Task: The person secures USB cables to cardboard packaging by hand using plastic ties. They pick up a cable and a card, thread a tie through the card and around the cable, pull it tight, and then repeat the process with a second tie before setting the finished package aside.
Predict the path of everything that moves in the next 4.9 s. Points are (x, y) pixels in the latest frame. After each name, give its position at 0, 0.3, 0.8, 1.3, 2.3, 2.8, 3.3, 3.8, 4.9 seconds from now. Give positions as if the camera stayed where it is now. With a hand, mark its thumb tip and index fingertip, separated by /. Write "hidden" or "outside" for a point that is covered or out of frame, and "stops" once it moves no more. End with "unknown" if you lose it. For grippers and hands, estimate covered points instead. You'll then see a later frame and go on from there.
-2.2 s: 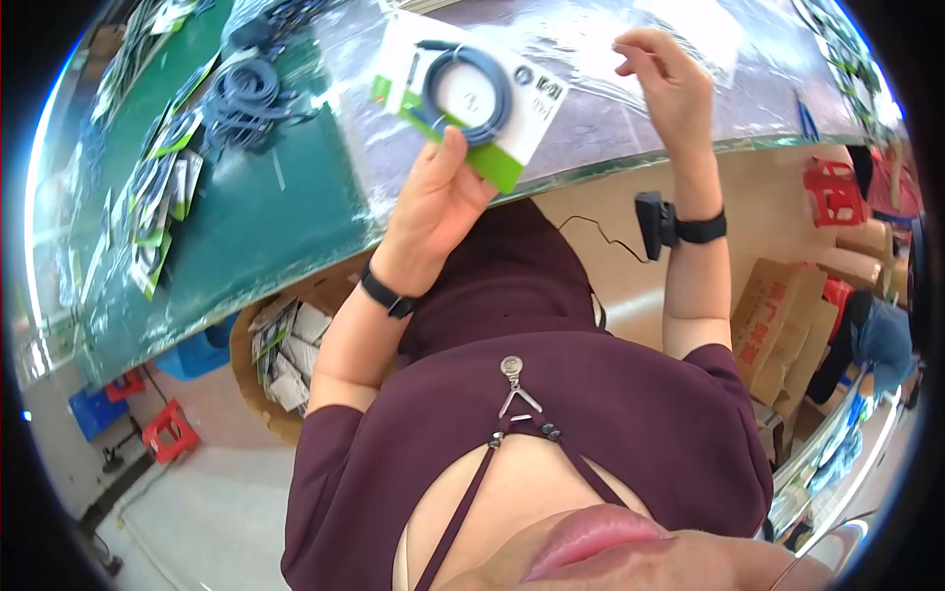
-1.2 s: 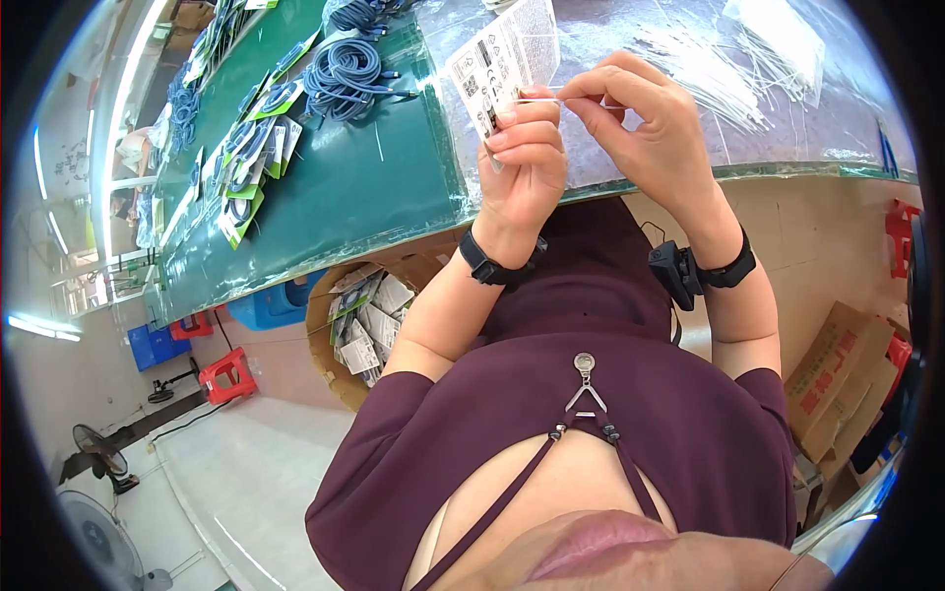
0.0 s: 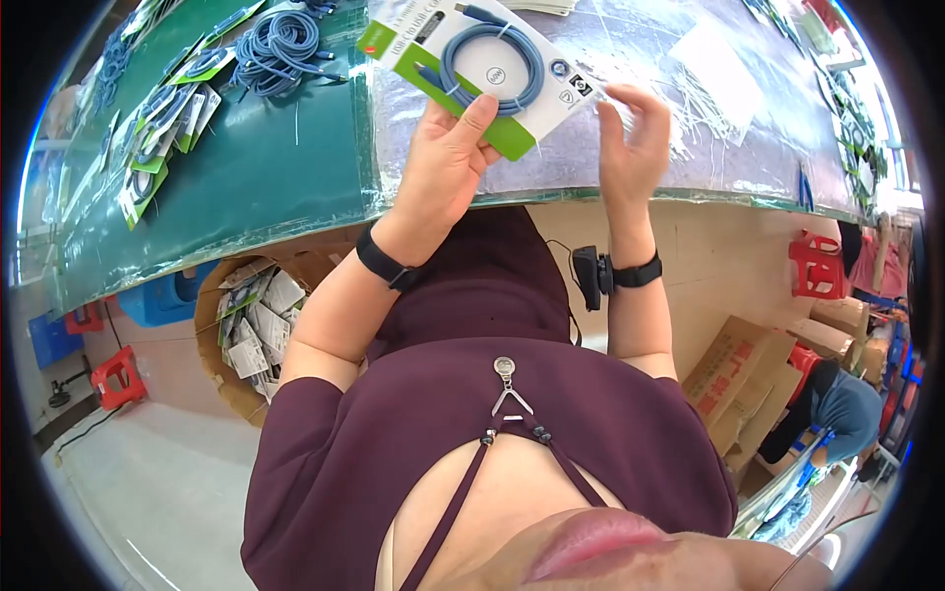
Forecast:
green and white card with blue cable attached: (480, 62) (468, 58) (573, 153) (600, 200) (603, 219) (497, 45) (493, 57) (498, 53) (492, 71)
white plastic zip tie: (594, 83) (571, 72) (537, 58) (524, 75) (530, 93) (534, 107) (521, 100) (518, 103) (518, 122)
left hand: (487, 95)/(489, 71) (497, 105)/(485, 71) (523, 150)/(516, 104) (537, 163)/(546, 125) (528, 167)/(550, 136) (507, 114)/(492, 91) (500, 101)/(492, 72) (505, 108)/(490, 81) (493, 112)/(488, 84)
right hand: (596, 102)/(616, 87) (552, 135)/(537, 126) (535, 139)/(539, 123) (557, 176)/(532, 158) (626, 201)/(606, 179) (587, 126)/(602, 101) (552, 111)/(547, 100) (544, 113)/(540, 101) (614, 88)/(616, 78)

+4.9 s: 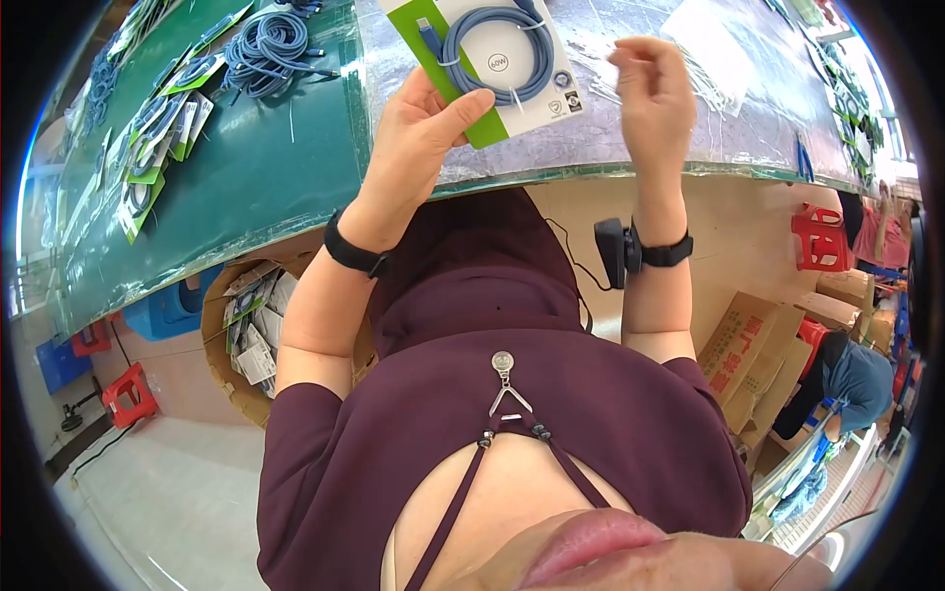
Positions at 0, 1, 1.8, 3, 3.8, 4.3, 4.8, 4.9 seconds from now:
green and white card with blue cable attached: (484, 52) (438, 36) (204, 50) stops
coiled blue USB cable: hidden hidden (279, 33) (399, 25) (487, 57) (498, 64) (488, 94) (489, 93)
green and white packaging card: hidden outside outside outside (491, 87) (483, 98) stops
left hand: (489, 91)/(481, 64) (429, 70)/(427, 43) (272, 29)/(248, 37) (395, 58)/(396, 49) (472, 82)/(469, 51) (459, 114)/(433, 59) (490, 154)/(488, 109) (491, 152)/(490, 107)
right hand: (608, 61)/(609, 51) (509, 93)/(516, 59) (510, 94)/(500, 82) outside (526, 86)/(527, 70) (511, 75)/(509, 79) (573, 72)/(570, 61) (583, 84)/(578, 69)

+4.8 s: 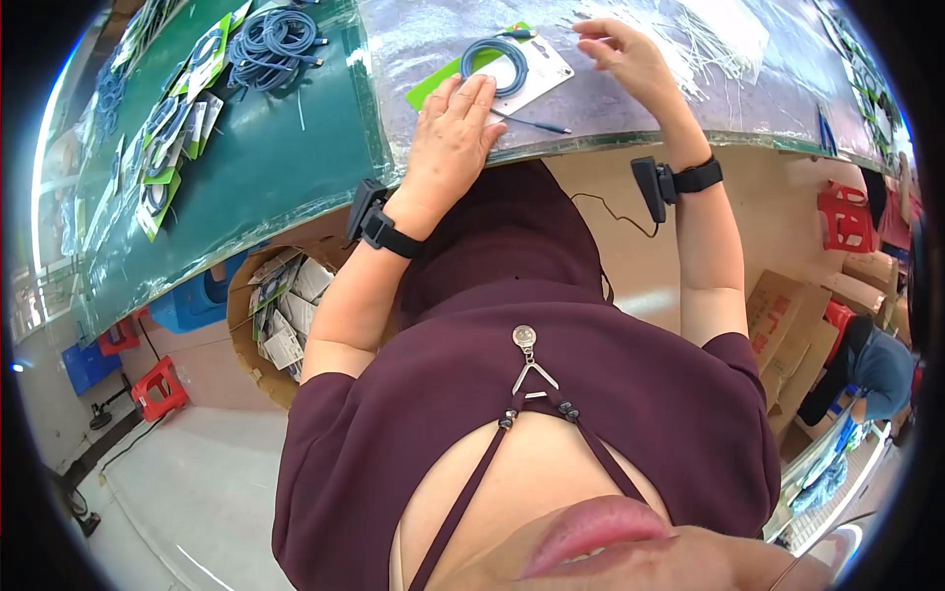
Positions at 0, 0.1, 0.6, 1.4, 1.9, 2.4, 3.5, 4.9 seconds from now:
coiled blue USB cable: (493, 68) (494, 67) (495, 68) (499, 72) (502, 76) (490, 89) (488, 124) (490, 118)
green and white packaging card: (495, 77) (493, 76) (490, 76) (484, 75) (482, 89) (495, 121) (489, 125) (486, 125)
left hand: (500, 128)/(494, 83) (501, 125)/(495, 80) (497, 112)/(494, 82) (490, 123)/(494, 82) (476, 167)/(475, 110) (449, 180)/(462, 137) (453, 147)/(494, 148) (495, 143)/(491, 116)
right hand: (579, 41)/(575, 30) (590, 53)/(584, 38) (557, 112)/(534, 85) (553, 85)/(517, 76) (556, 94)/(526, 77) (517, 73)/(505, 71) (517, 149)/(501, 141) (529, 148)/(518, 131)

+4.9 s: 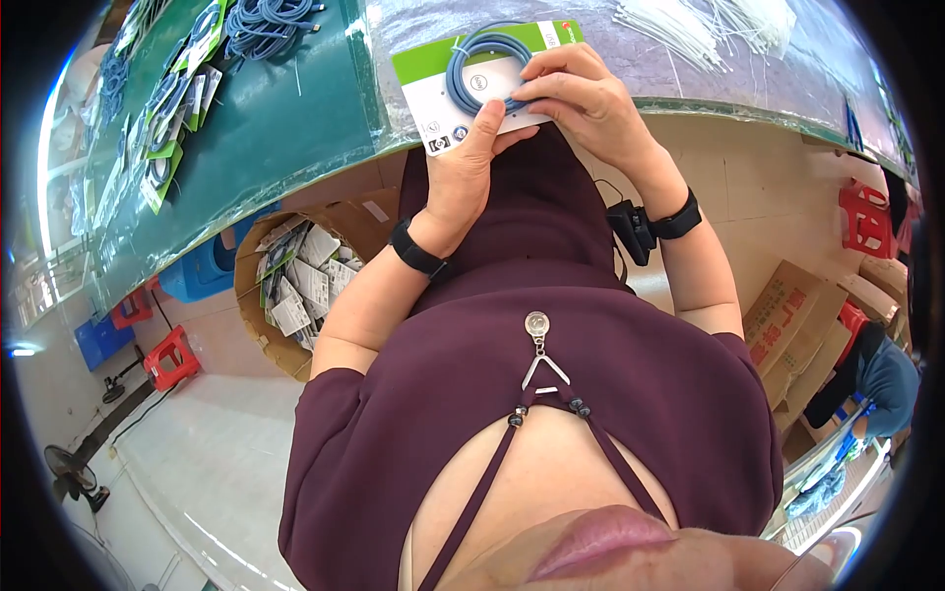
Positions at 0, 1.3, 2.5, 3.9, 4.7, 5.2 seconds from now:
coiled blue USB cable: (490, 75) (477, 39) outside outside outside outside
green and white packaging card: (487, 84) (483, 48) outside outside outside outside
white plastic zip tie: hidden outside (496, 10) (474, 8) (487, 52) (493, 74)
left hand: (495, 102)/(493, 75) (476, 66)/(465, 41) outside outside outside (496, 10)/(526, 4)
right hand: (535, 109)/(521, 89) outside (551, 30)/(548, 22) (547, 26)/(542, 11) (534, 18)/outside (568, 33)/(566, 5)

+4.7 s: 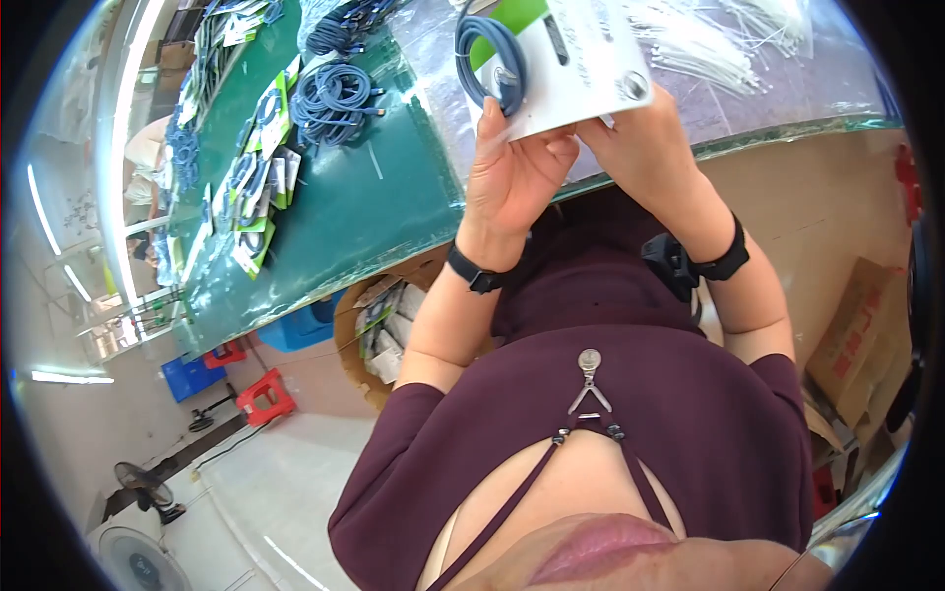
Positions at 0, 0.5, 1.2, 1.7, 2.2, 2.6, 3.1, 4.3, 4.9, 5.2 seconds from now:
coiled blue USB cable: (490, 65) (538, 67) (535, 81) (594, 111) (749, 49) (787, 41) (800, 59) (551, 88) (520, 75) (513, 76)
green and white packaging card: (561, 62) (572, 73) (532, 87) (564, 130) (643, 175) (660, 168) (658, 185) (524, 86) (509, 89) (500, 89)
white plastic zip tie: (539, 142) (550, 157) (560, 162) (561, 150) (563, 135) (565, 119) hidden (650, 157) (543, 89) (533, 106)
left hand: (477, 102)/(514, 74) (536, 106)/(562, 88) (539, 121)/(526, 88) (567, 148)/(548, 115) (580, 174)/(590, 147) (592, 186)/(595, 149) (574, 191)/(557, 167) (543, 129)/(528, 92) (519, 114)/(497, 81) (516, 116)/(490, 83)
right hand: (572, 108)/(559, 93) (608, 103)/(599, 77) (589, 125)/(571, 117) (592, 150)/(591, 136) (641, 150)/(600, 113) (631, 145)/(590, 115) (644, 149)/(609, 122) (626, 155)/(638, 131) (565, 111)/(555, 96) (579, 119)/(563, 111)

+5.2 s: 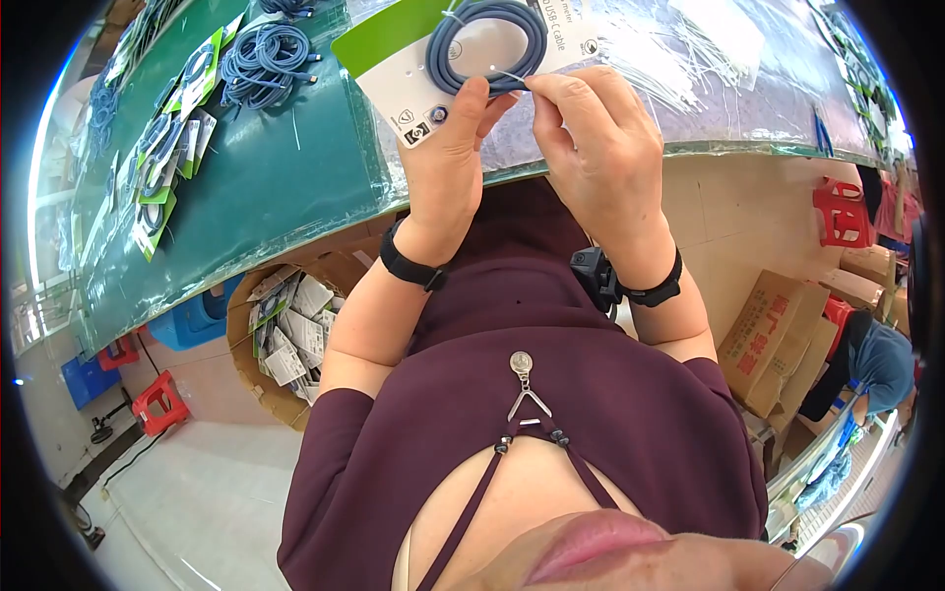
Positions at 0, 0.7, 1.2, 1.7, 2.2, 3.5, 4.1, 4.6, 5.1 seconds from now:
coiled blue USB cable: (486, 46) (499, 55) (504, 66) (463, 52) (505, 65) (514, 128) (500, 106) (503, 86) (510, 87)
green and white packaging card: (470, 56) (463, 63) (473, 68) (474, 54) (515, 62) (503, 122) (490, 97) (501, 90) (506, 90)
white plastic zip tie: (506, 74) (506, 80) (509, 81) (484, 93) (521, 106) (555, 129) (534, 96) hidden hidden
left hand: (479, 84)/(459, 49) (488, 90)/(462, 56) (494, 98)/(478, 76) (454, 88)/(456, 65) (491, 104)/(500, 79) (437, 68)/(461, 28) (448, 69)/(470, 53) (450, 59)/(449, 56) (532, 126)/(530, 112)
right hand: (547, 95)/(539, 82) (542, 103)/(531, 87) (531, 91)/(525, 82) (644, 48)/(640, 32) (546, 84)/(540, 59) (552, 70)/(531, 67) (548, 59)/(534, 46) (523, 66)/(531, 53) (525, 70)/(531, 57)

